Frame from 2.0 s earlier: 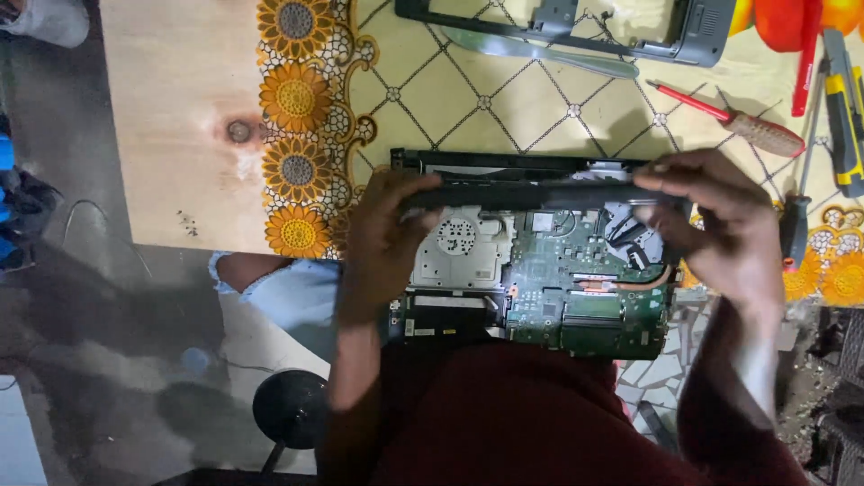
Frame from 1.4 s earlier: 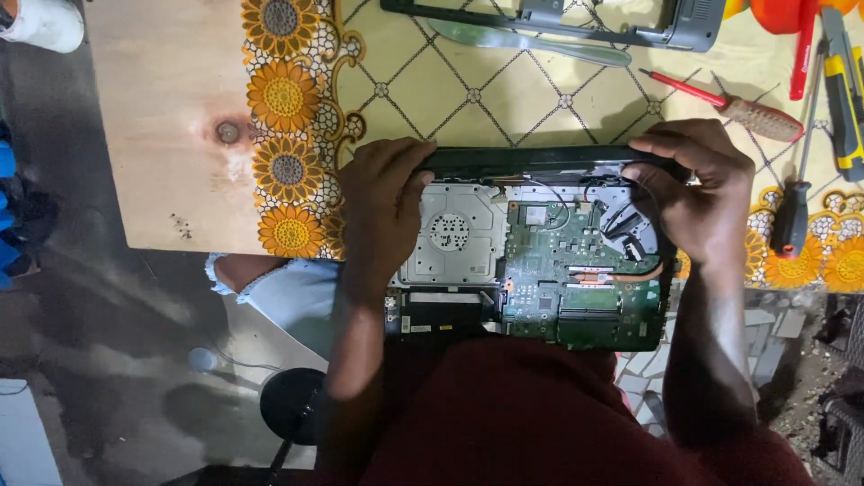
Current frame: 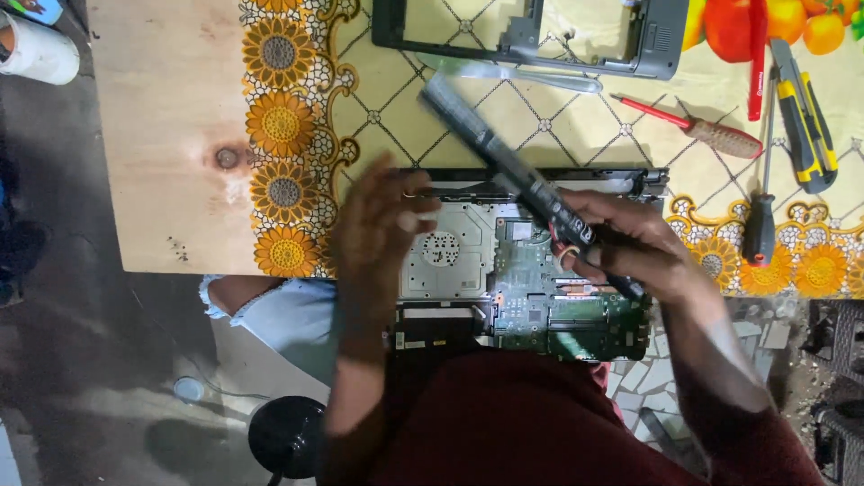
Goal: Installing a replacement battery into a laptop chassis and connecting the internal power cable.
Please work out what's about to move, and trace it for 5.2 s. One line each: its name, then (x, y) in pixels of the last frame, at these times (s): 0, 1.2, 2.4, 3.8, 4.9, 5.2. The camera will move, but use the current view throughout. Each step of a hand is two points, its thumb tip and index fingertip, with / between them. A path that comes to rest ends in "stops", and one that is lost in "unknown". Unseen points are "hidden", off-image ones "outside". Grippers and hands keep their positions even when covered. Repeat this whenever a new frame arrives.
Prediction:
long black laptop battery: (529, 185) (514, 195) (524, 151) (515, 181) (509, 182) (505, 179)
left hand: (412, 217)/(391, 157) (411, 215)/(408, 198) (399, 174)/(398, 142) (414, 199)/(419, 181) (410, 201)/(411, 178) (390, 212)/(390, 166)
right hand: (600, 268)/(548, 194) (609, 201)/(622, 191) (623, 167)/(643, 145) (622, 189)/(615, 183) (623, 195)/(613, 177) (615, 198)/(613, 173)

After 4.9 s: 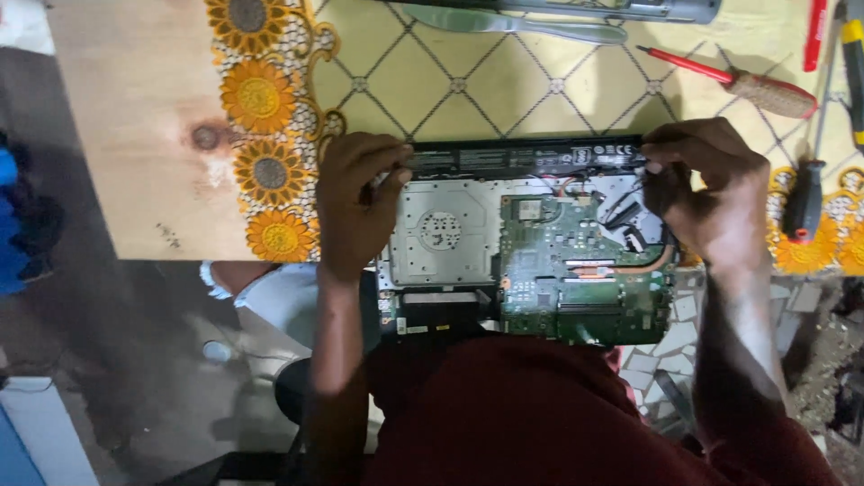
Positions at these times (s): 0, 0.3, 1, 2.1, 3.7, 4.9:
left hand: (409, 180)/(409, 154) (388, 191)/(384, 140) (403, 173)/(399, 150) (386, 172)/(380, 142) unknown
right hand: (656, 171)/(647, 150) (646, 174)/(647, 144) (657, 166)/(647, 152) (661, 163)/(665, 145) (602, 196)/(596, 178) (551, 222)/(561, 216)

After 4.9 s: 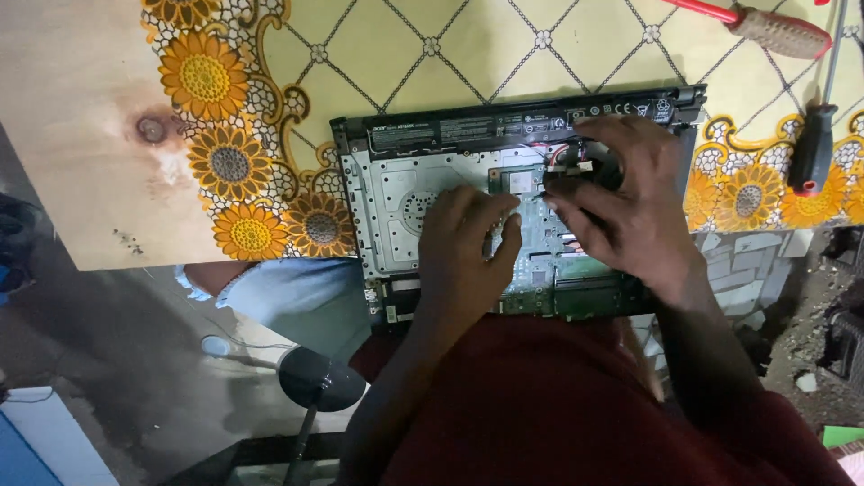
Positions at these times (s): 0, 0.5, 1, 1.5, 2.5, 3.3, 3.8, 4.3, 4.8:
left hand: (512, 222)/(513, 204) (535, 215)/(531, 183) (531, 204)/(528, 197) (517, 205)/(513, 197) (557, 190)/(553, 139) (542, 173)/(545, 148) (541, 173)/(546, 154) (540, 174)/(544, 159) (537, 175)/(540, 158)
right hand: (545, 200)/(557, 191) (577, 181)/(562, 180) (570, 170)/(566, 169) (566, 169)/(563, 166) (578, 172)/(566, 158) (574, 172)/(560, 159) (576, 171)/(558, 160) stops

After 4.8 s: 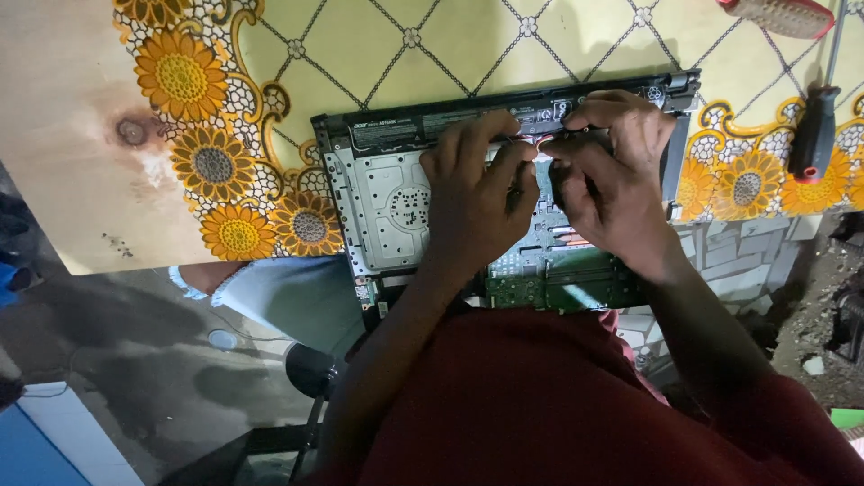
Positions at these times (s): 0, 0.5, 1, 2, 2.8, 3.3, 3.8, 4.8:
right hand: (563, 166)/(546, 154) (562, 172)/(553, 156) (554, 168)/(557, 147) (559, 172)/(550, 152) (559, 177)/(560, 166) (556, 168)/(550, 152) (561, 168)/(554, 164) (548, 175)/(554, 161)

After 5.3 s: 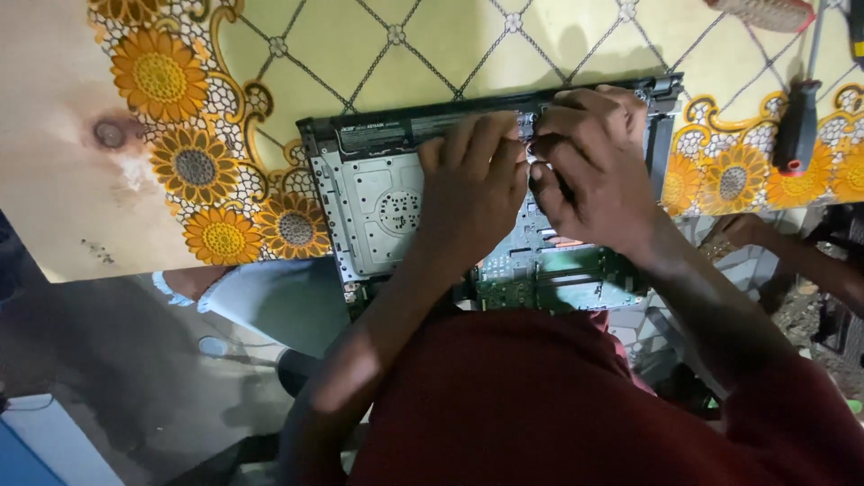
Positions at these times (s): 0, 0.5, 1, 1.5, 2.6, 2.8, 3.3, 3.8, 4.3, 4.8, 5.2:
left hand: (523, 162)/(520, 132) (525, 165)/(523, 165) (533, 174)/(539, 154) (533, 170)/(538, 148) (535, 171)/(538, 151) (538, 171)/(542, 149) (537, 172)/(542, 148) (538, 176)/(545, 152) stops
right hand: (534, 166)/(537, 150) (595, 176)/(588, 147) (560, 159)/(561, 149) (560, 151)/(561, 151) (590, 162)/(577, 153) (569, 166)/(558, 153) (556, 177)/(558, 156) (550, 175)/(560, 148) (567, 184)/(567, 158) (589, 170)/(578, 145) (588, 180)/(588, 168)

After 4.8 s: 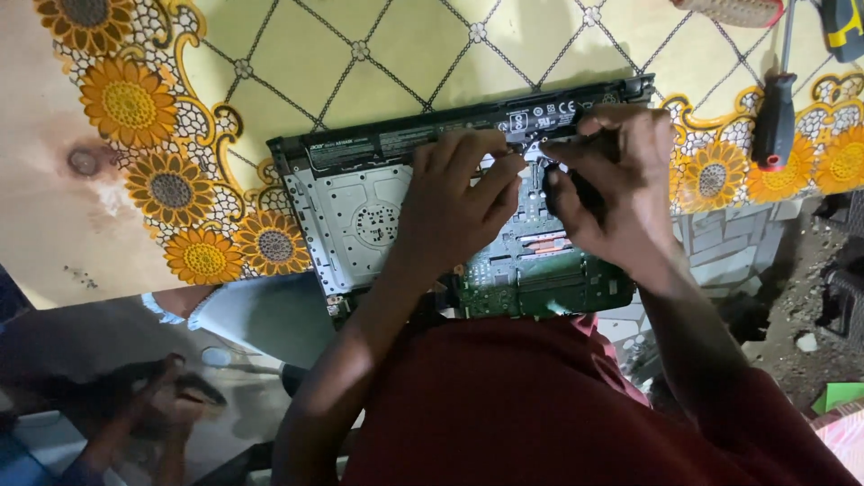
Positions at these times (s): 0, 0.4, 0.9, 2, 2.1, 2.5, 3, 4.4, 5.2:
left hand: (511, 178)/(517, 159) (510, 178)/(515, 159) (511, 178)/(515, 159) (509, 177)/(514, 160) (510, 178)/(514, 160) (511, 178)/(514, 162) (510, 177)/(514, 165) (541, 210)/(535, 200) (517, 185)/(520, 175)
right hand: (561, 172)/(548, 147) (561, 181)/(560, 169) (551, 175)/(552, 165) (612, 173)/(589, 167) (604, 179)/(581, 172) (595, 177)/(585, 171) (586, 205)/(584, 182) (565, 203)/(563, 181) (555, 171)/(542, 165)

